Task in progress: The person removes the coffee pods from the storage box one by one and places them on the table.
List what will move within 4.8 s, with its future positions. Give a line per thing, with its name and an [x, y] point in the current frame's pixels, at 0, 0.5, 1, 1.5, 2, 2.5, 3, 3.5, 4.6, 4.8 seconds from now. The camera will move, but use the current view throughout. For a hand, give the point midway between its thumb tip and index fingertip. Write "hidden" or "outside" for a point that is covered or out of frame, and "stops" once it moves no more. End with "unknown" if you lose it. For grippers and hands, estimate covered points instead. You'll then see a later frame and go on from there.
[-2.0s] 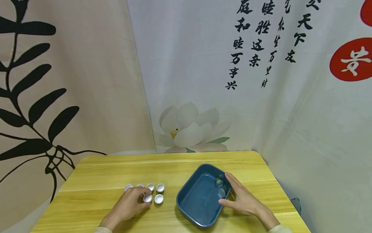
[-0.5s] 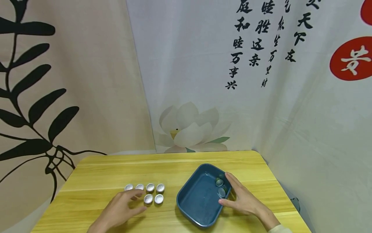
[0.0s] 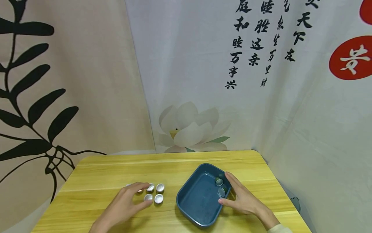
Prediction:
left hand: [149, 193] [164, 189] [178, 187] [192, 183] [205, 181] [213, 181] stops

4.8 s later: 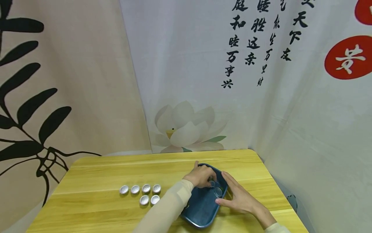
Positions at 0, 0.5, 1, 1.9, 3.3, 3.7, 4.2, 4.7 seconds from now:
small silver coffee pod: [213, 183] [208, 179] [204, 177] [174, 179] [130, 197] [130, 200] stops
left hand: [210, 183] [207, 179] [204, 177] [175, 181] [132, 199] [132, 202] stops

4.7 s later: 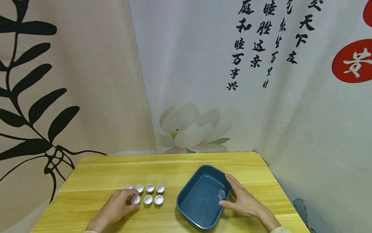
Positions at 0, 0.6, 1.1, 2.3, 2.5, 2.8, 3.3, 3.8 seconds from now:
left hand: [137, 204] [138, 202] [135, 203] [157, 188] [166, 187] [180, 186] [202, 185] [214, 185]

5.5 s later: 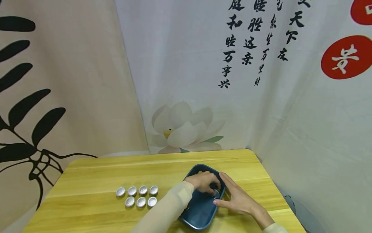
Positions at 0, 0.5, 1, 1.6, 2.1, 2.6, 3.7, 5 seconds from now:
small silver coffee pod: [216, 193] [214, 192] [212, 185] [200, 181] [183, 179] [167, 180] [121, 192] [116, 204]
left hand: [215, 192] [211, 190] [209, 184] [196, 181] [180, 180] [164, 179] [125, 192] [118, 205]

